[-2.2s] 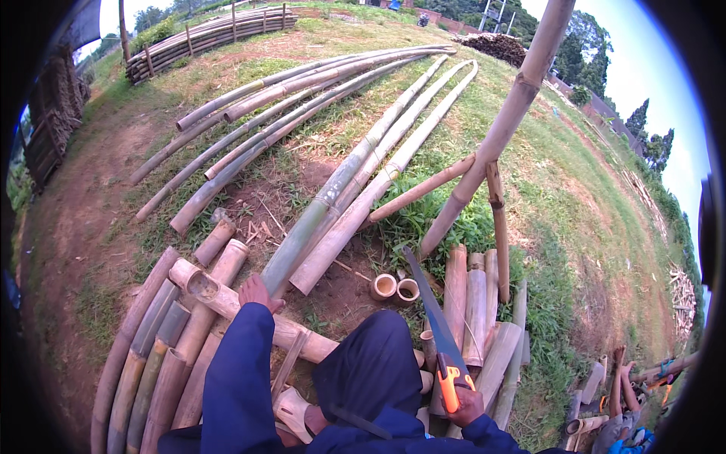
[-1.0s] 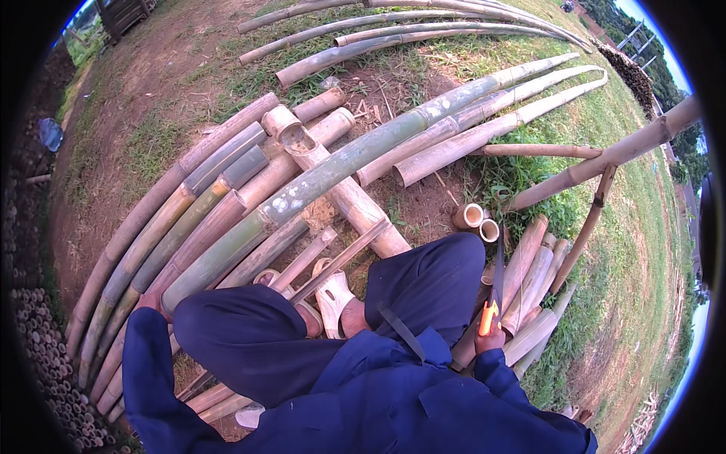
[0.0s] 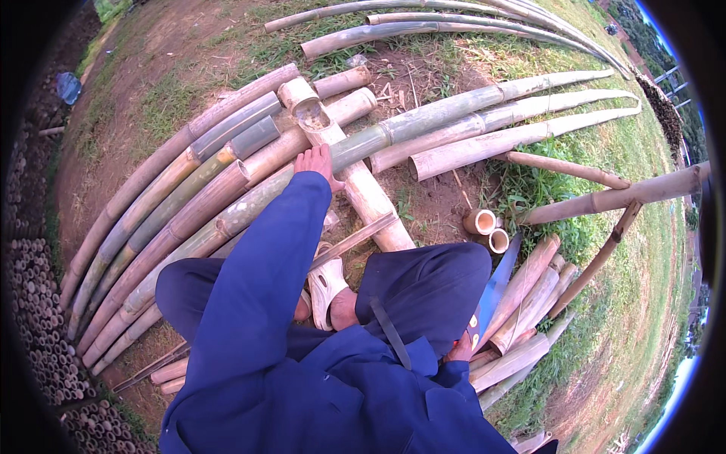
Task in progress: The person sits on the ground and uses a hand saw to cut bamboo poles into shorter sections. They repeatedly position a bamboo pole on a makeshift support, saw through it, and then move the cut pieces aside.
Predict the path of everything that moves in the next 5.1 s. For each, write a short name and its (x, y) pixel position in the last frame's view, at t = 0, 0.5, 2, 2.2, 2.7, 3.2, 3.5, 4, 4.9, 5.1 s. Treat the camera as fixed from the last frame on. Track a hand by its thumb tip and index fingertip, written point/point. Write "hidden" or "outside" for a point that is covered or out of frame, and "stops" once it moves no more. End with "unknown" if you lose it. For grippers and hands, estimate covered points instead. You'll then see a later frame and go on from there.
long green bamboo pole: (380, 135) (371, 154) (353, 162) (351, 163) (360, 171) (290, 188) (302, 194) (366, 161) stops
hand saw with orange handle: (488, 304) (475, 303) (467, 291) stops
long thin split bamboo strip: (329, 255) (329, 255) (329, 255) (329, 255) (329, 255) (329, 255) (329, 255) (211, 328) (179, 290) (169, 291)
left hand: (338, 184)/(323, 151) (337, 185)/(330, 160) (196, 191)/(190, 163) (299, 199)/(283, 164) (325, 215)/(312, 183) (221, 245)/(214, 226) (185, 257)/(178, 251) (200, 314)/(202, 322) (140, 304)/(146, 296) (138, 304)/(144, 294)
right hand: (448, 334)/(455, 325) (457, 340)/(464, 329) (483, 310)/(492, 296) (480, 317)/(491, 304) (487, 341)/(500, 328) (517, 257)/(531, 242) (437, 228)/(439, 213) (348, 255)/(342, 238) (305, 224)/(291, 208) (296, 221)/(283, 204)

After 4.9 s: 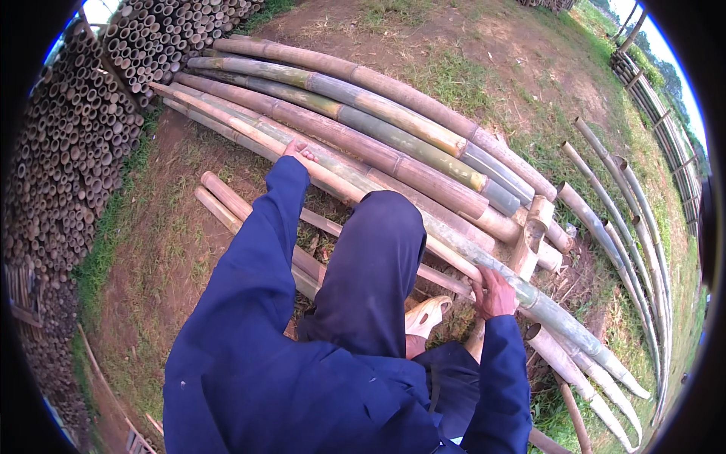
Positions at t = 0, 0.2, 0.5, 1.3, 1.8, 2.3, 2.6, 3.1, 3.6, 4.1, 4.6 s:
long green bamboo pole: (531, 299) (531, 299) (531, 299) (531, 299) (531, 299) (596, 329) (595, 328) (586, 319) (569, 323) (573, 325) (575, 312)
hand saw with orange handle: (511, 422) (511, 422) (511, 422) (511, 422) (511, 422) (511, 422) (509, 430) (479, 435) (478, 442) (595, 429) (554, 323)
long thin split bamboo strip: (335, 183) (330, 173) (344, 167) (395, 203) (425, 220) (423, 219) (420, 216) (405, 208) stops
left hand: (290, 141)/(303, 145) (293, 139)/(306, 143) (326, 147)/(331, 150) (407, 153)/(404, 132) (462, 275)/(478, 235) (483, 288)/(499, 258) (486, 286)/(493, 264) (472, 278)/(481, 256) (455, 265)/(469, 241) (462, 269)/(476, 243) (462, 273)/(481, 248)
right hand: (473, 284)/(479, 267) (475, 277)/(483, 261) (506, 285)/(517, 270) (485, 277)/(495, 265) (496, 293)/(522, 276) (424, 439)/(441, 439) (394, 431)/(409, 427) (384, 424)/(391, 425) (389, 427)/(403, 426) outside (476, 358)/(484, 352)

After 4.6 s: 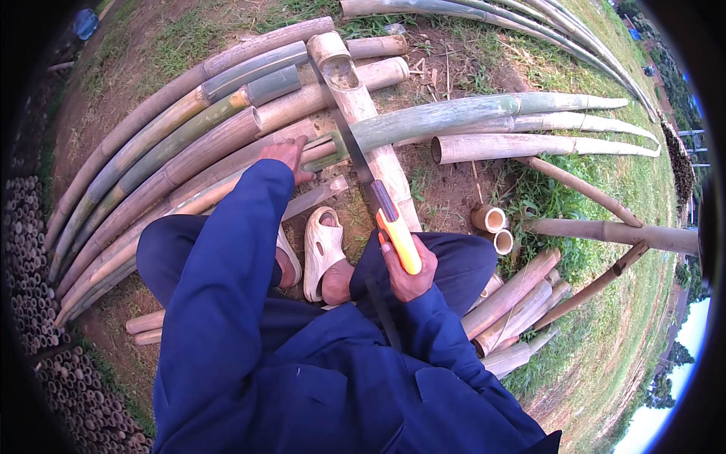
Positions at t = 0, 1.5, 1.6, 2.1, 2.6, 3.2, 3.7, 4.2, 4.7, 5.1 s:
hand saw with orange handle: (365, 173) (329, 194) (340, 181) (340, 179) (331, 157) (291, 159) (302, 155) (270, 97) (291, 110) (316, 133)
left hand: (309, 178)/(303, 140) (311, 179)/(303, 146) (312, 177)/(304, 141) (312, 178)/(306, 139) (306, 159)/(292, 129) (302, 181)/(291, 148) stops
right hand: (385, 246)/(388, 232) (387, 293)/(388, 273) (377, 269)/(379, 255) (376, 269)/(379, 259) (367, 233)/(370, 224) (393, 297)/(395, 277) stops

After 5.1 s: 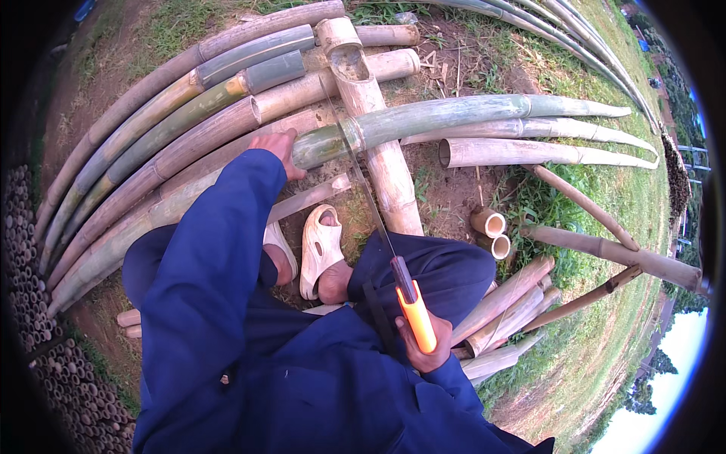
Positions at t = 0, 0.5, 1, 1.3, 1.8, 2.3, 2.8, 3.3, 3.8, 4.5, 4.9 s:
hand saw with orange handle: (382, 229) (386, 229) (352, 138) (349, 139) (353, 143) (388, 232) (390, 238) (387, 238) (393, 243) (364, 178) (362, 165)
left hand: (300, 174)/(289, 141) (300, 173)/(290, 139) (305, 156)/(292, 124) (259, 127)/(258, 121) (298, 175)/(277, 138) (296, 179)/(279, 146) (294, 176)/(275, 144) (293, 174)/(276, 140) (293, 168)/(277, 134) stops
right hand: (397, 310)/(400, 291) (401, 314)/(403, 297) (368, 212)/(371, 199) (366, 213)/(369, 210) (368, 221)/(373, 216) (405, 311)/(408, 290) (406, 318)/(406, 298) (403, 320)/(404, 299) (407, 323)/(410, 302) (381, 260)/(385, 252) (378, 252)/(383, 241)

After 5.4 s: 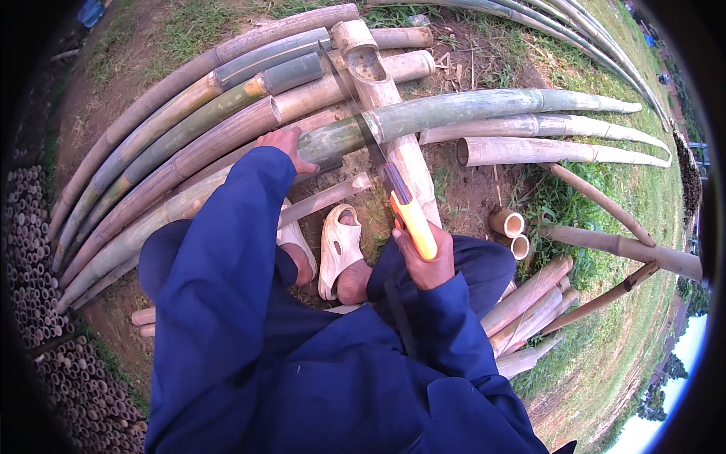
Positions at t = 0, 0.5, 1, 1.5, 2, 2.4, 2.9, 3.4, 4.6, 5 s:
hand saw with orange handle: (378, 153) (372, 145) (378, 165) (388, 191) (403, 221) (390, 196) (385, 180) (407, 212) (386, 166) (386, 175)
right hand: (396, 240)/(399, 234) (395, 234)/(397, 223) (400, 248)/(403, 239) (409, 273)/(411, 260) (425, 302)/(427, 284) (412, 282)/(413, 269) (406, 261)/(410, 250) (428, 300)/(431, 280) (408, 256)/(411, 246) (404, 259)/(407, 251)

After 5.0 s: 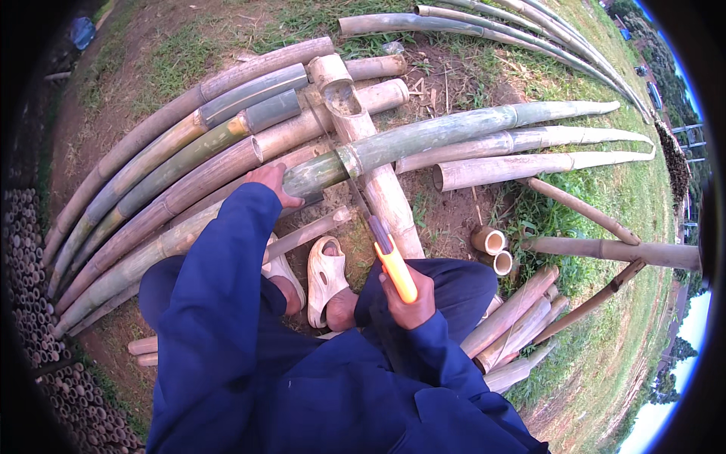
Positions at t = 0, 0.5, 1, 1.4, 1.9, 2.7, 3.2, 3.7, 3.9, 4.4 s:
long green bamboo pole: (363, 155) (359, 151) (348, 145) (346, 143) (349, 145) (357, 155) (358, 153) (359, 152) (355, 157) (353, 155)
hand saw with orange handle: (363, 207) (355, 215) (351, 210) (349, 206) (356, 214) (373, 238) (363, 216) (358, 199) (387, 259) (379, 246)
left hand: (297, 205)/(279, 171) (287, 205)/(270, 171) (280, 198)/(264, 163) (280, 194)/(264, 161) (277, 197)/(261, 162) (294, 205)/(276, 173) stops
right hand: (386, 285)/(388, 278) (372, 285)/(374, 274) (369, 278)/(371, 270) (361, 272)/(364, 263) (371, 282)/(371, 270) (391, 310)/(394, 298) (387, 289)/(390, 279) (379, 277)/(383, 267) (408, 326)/(409, 315) (401, 316)/(403, 305)

